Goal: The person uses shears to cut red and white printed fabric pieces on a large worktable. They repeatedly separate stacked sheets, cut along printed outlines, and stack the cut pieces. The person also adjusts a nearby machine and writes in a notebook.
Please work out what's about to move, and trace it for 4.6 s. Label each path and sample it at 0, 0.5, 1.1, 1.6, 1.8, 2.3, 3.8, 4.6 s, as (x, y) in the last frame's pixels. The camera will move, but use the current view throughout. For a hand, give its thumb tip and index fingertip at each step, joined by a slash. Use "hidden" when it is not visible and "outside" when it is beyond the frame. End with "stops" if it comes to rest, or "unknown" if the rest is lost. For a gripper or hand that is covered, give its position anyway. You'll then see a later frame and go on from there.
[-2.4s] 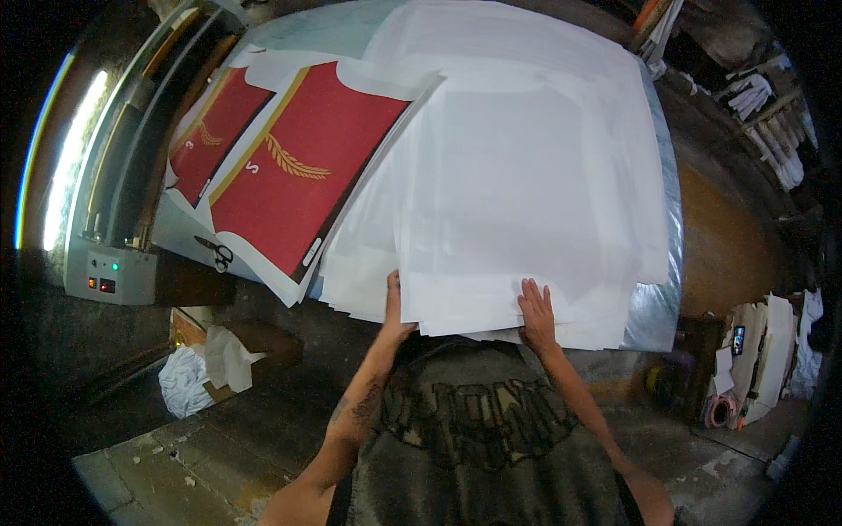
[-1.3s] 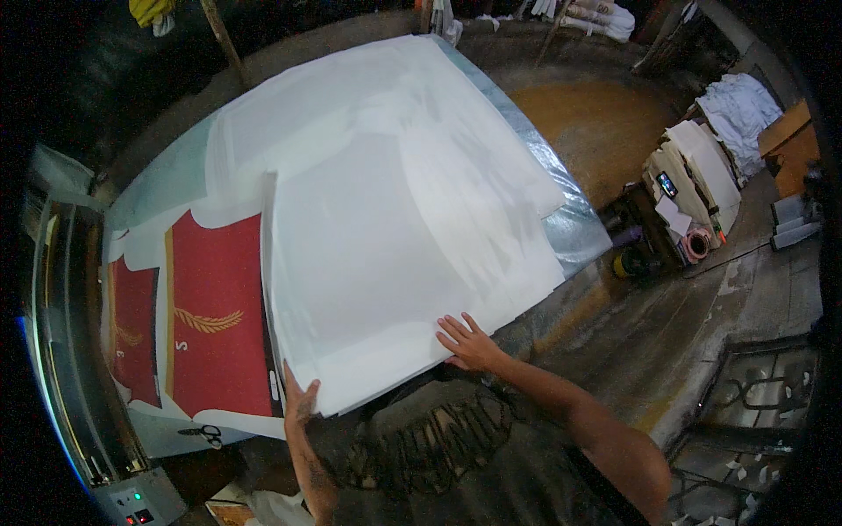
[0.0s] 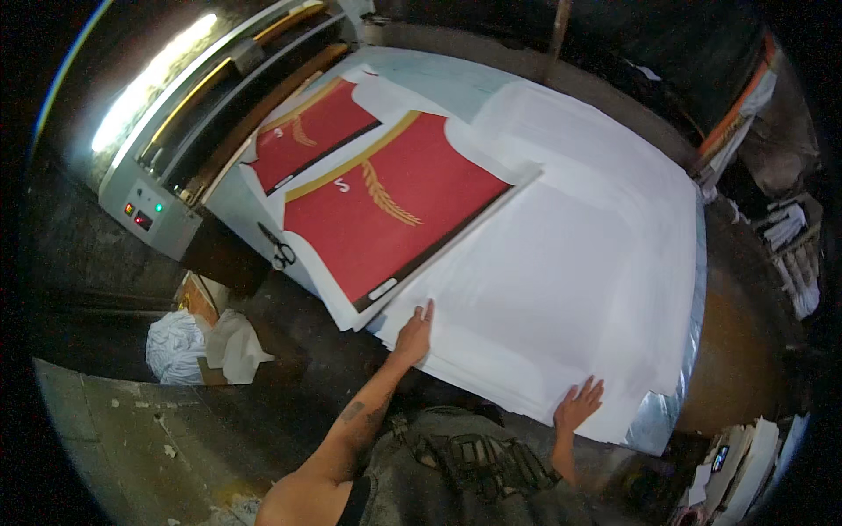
black-handled shears: (278, 247) (278, 247) (278, 247) (279, 235) (282, 243) (253, 255) (314, 163) (410, 107)
left hand: (418, 334)/(426, 300) (289, 287)/(286, 271) (282, 212)/(280, 214) (274, 195)/(278, 193) (272, 192)/(278, 192) (288, 183)/(295, 184) (268, 196)/(271, 196) (255, 207)/(254, 210)
right hand: (580, 385)/(599, 376) (585, 373)/(602, 378) (284, 272)/(289, 259) (275, 262)/(282, 245) (272, 269)/(286, 259) (247, 261)/(249, 269) (318, 158)/(309, 174) (412, 94)/(413, 110)

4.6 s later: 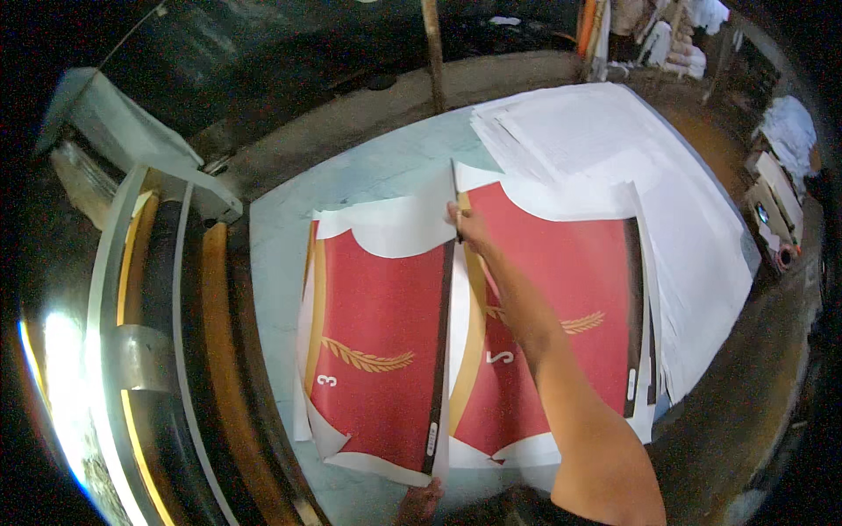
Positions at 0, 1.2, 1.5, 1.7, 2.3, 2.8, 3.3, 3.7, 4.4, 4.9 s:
black-handled shears: (458, 221) (518, 378) (472, 500) (449, 505) (434, 471) (439, 378) (435, 265) (425, 242) (422, 512) (431, 522)
red printed panel numbered 3: (379, 352) (357, 331) (357, 331) (357, 331) (357, 331) (357, 331) (357, 331) (368, 331) (341, 355) (349, 367)
red printed panel with black hem: hidden (427, 327) (432, 327) (431, 331) (434, 333) (430, 338) (428, 346) (442, 344) (418, 347) hidden
red printed panel with gold band: hidden (472, 344) (476, 353) (476, 362) (478, 366) (474, 358) stops
left hand: (438, 474)/(436, 476) (400, 430)/(380, 431) (421, 428)/(416, 421) (424, 430)/(419, 422) (427, 432)/(420, 422) (426, 446)/(419, 437) (426, 467)/(425, 462) (434, 470)/(428, 467) (300, 393)/(274, 384) (310, 426)/(292, 413)
right hand: (447, 204)/(451, 220) (521, 391)/(540, 375) (474, 498)/(483, 498) (461, 498)/(457, 509) (439, 445)/(440, 458) (441, 357)/(440, 377) (433, 252)/(437, 274) (431, 257)/(445, 267) (431, 479)/(435, 476) (423, 464)/(405, 431)

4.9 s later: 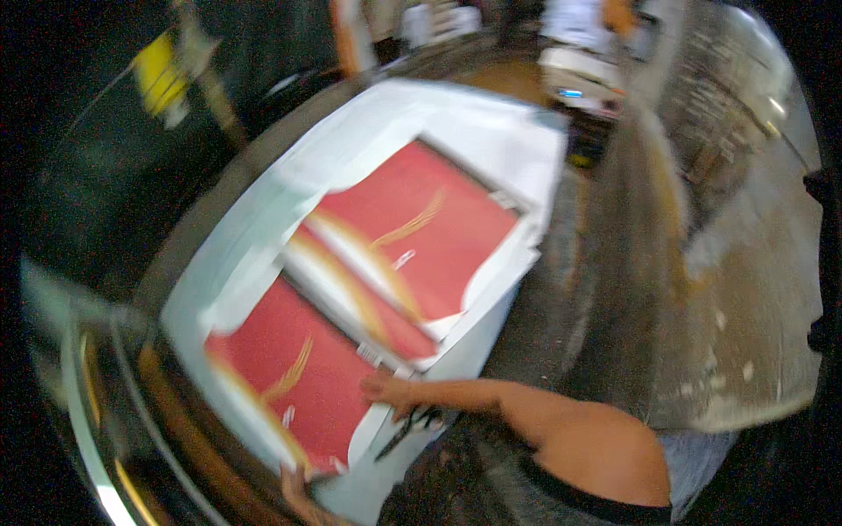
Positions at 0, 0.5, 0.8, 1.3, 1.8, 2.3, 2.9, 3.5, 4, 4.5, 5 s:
black-handled shears: (408, 427) (408, 427) (408, 427) (408, 427) (408, 427) (408, 427) (406, 431) (397, 429) (395, 431) (405, 426) (427, 423)
red printed panel numbered 3: (292, 371) (296, 366) (296, 365) (290, 375) (293, 371) (293, 379) (289, 391) stops
left hand: (288, 440)/(269, 438) (297, 457)/(293, 457) (272, 452)/(274, 454) (336, 454)/(328, 449) (349, 436)/(347, 436) (374, 440)/(359, 449) (372, 452)/(363, 454) (378, 459)/(365, 462) (377, 456)/(363, 459) (387, 488)/(371, 486) (471, 515)/(467, 520)
right hand: (399, 423)/(363, 400) (395, 428)/(367, 402) (363, 426)/(345, 418) (363, 379)/(343, 376) (397, 415)/(382, 411) (402, 436)/(381, 428) (436, 400)/(420, 403) (414, 412)/(428, 400) (414, 422)/(425, 411) (426, 425)/(425, 409) (443, 406)/(427, 402)

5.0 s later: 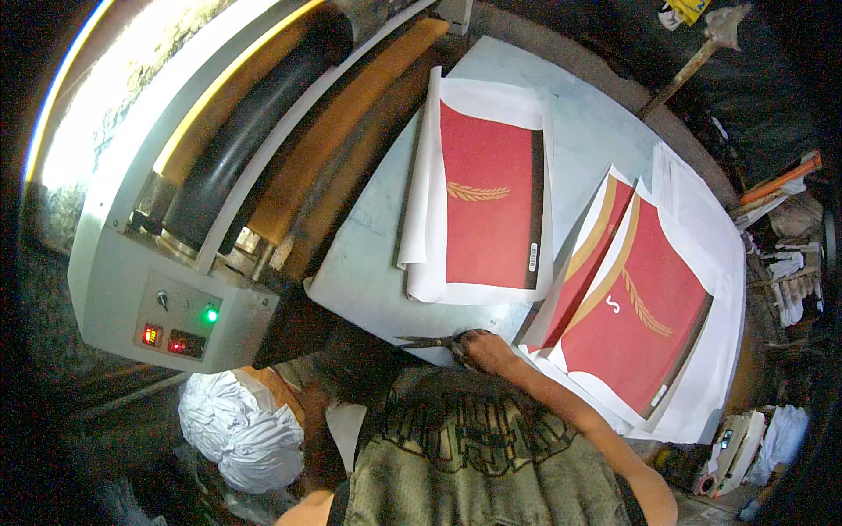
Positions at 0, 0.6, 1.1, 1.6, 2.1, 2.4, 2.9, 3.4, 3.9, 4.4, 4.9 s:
red printed panel numbered 3: (484, 195) (474, 187) (471, 184) (516, 198) (654, 118) (755, 323) (674, 322) (663, 321) (667, 330) (657, 329) (658, 338)
red printed panel numbered 2: (641, 309) (641, 309) (641, 309) (641, 309) (641, 309) (641, 309) (641, 309) (641, 309) (678, 364) (670, 361) (670, 364)
red printed panel with gold band: (588, 256) (588, 256) (588, 256) (588, 256) (588, 256) (588, 256) (588, 256) (588, 256) (620, 237) hidden hidden
left hand: (318, 381)/(311, 377) (409, 250)/(402, 213) (418, 294)/(411, 271) (395, 160)/(396, 156) (590, 143)/(581, 119) (641, 290)/(620, 238) (549, 313)/(539, 300) (554, 326)/(554, 296) (560, 317)/(562, 290) (542, 320)/(545, 296) (566, 310)/(567, 294)
right hand: (462, 357)/(464, 338) (434, 248)/(439, 254) (387, 236)/(391, 229) (441, 297)/(469, 253) (674, 146)/(662, 148) (733, 338)/(736, 341) (626, 398)/(634, 388) (607, 408)/(618, 392) (593, 400)/(600, 385) (585, 398)/(594, 383) (567, 402)/(589, 382)

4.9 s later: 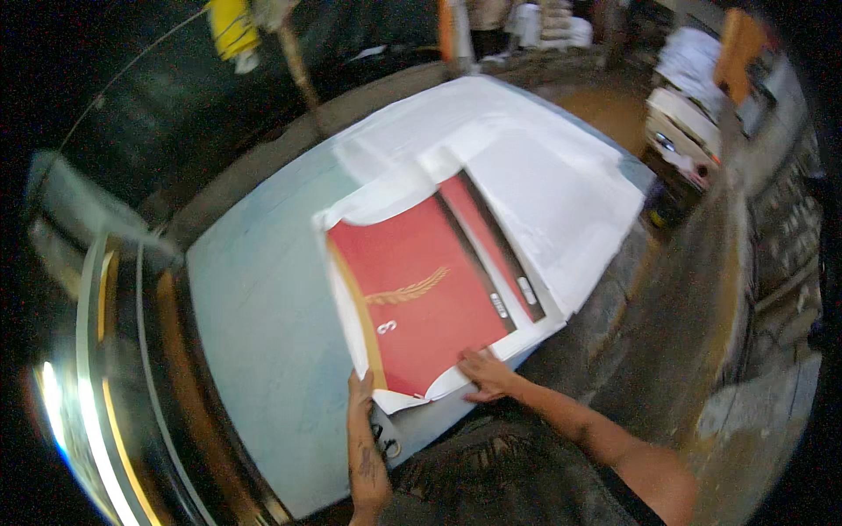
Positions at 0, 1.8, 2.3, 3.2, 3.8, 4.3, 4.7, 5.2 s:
red printed panel numbered 3: (414, 296) (547, 192) (555, 194) (547, 194) (538, 201) (540, 201) (532, 202) (534, 205)
left hand: (370, 367)/(362, 355) (525, 252)/(507, 249) (519, 261)/(494, 261) (510, 263)/(490, 262) (561, 277)/(555, 277) (560, 308)/(546, 316) (571, 306)/(564, 309) (580, 297)/(579, 308)
right hand: (468, 394)/(459, 363) (622, 231)/(629, 226) (615, 223)/(618, 218) (611, 235)/(612, 229) (611, 229)/(611, 227) (622, 227)/(632, 217) (619, 223)/(622, 217) (615, 203)/(617, 184)

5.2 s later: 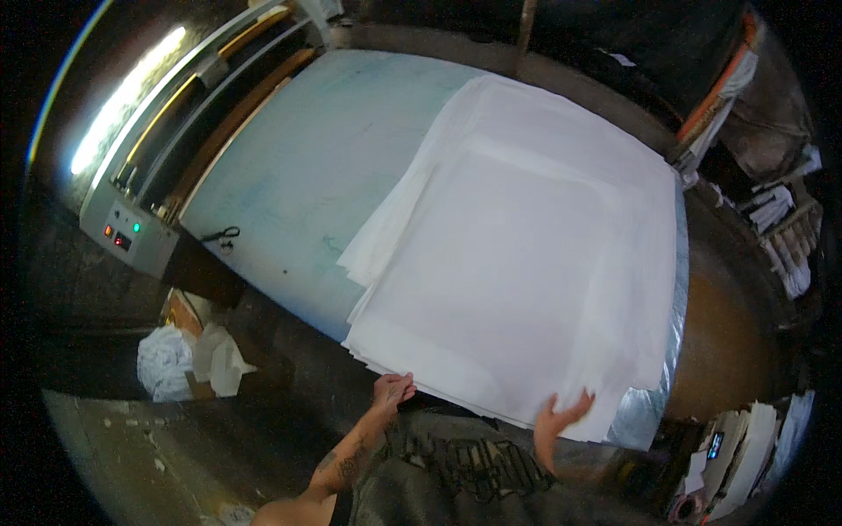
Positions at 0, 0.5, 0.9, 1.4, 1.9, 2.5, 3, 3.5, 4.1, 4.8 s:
black-handled shears: (224, 238) (224, 238) (224, 238) (224, 238) (224, 238) (221, 239) (286, 244) (300, 247) (287, 245) (284, 245)
red printed panel numbered 3: (487, 276) (480, 259) (480, 259) (480, 259) (480, 259) hidden hidden hidden hidden hidden
left hand: (407, 373)/(400, 377) (406, 360)/(397, 334) (429, 343)/(424, 315) (363, 352)/(356, 329) (268, 341)/(269, 338) (161, 276)/(159, 277) (128, 244)/(125, 248) (126, 243)/(125, 247) (146, 236)/(141, 237) (136, 241)/(133, 246)
right hand: (553, 395)/(583, 390) (514, 337)/(531, 314) (461, 327)/(470, 291) (463, 311)/(475, 284) (418, 263)/(425, 243) (239, 249)/(238, 233) (300, 267)/(304, 249) (315, 267)/(318, 253) (300, 263)/(304, 253) (297, 264)/(300, 252)

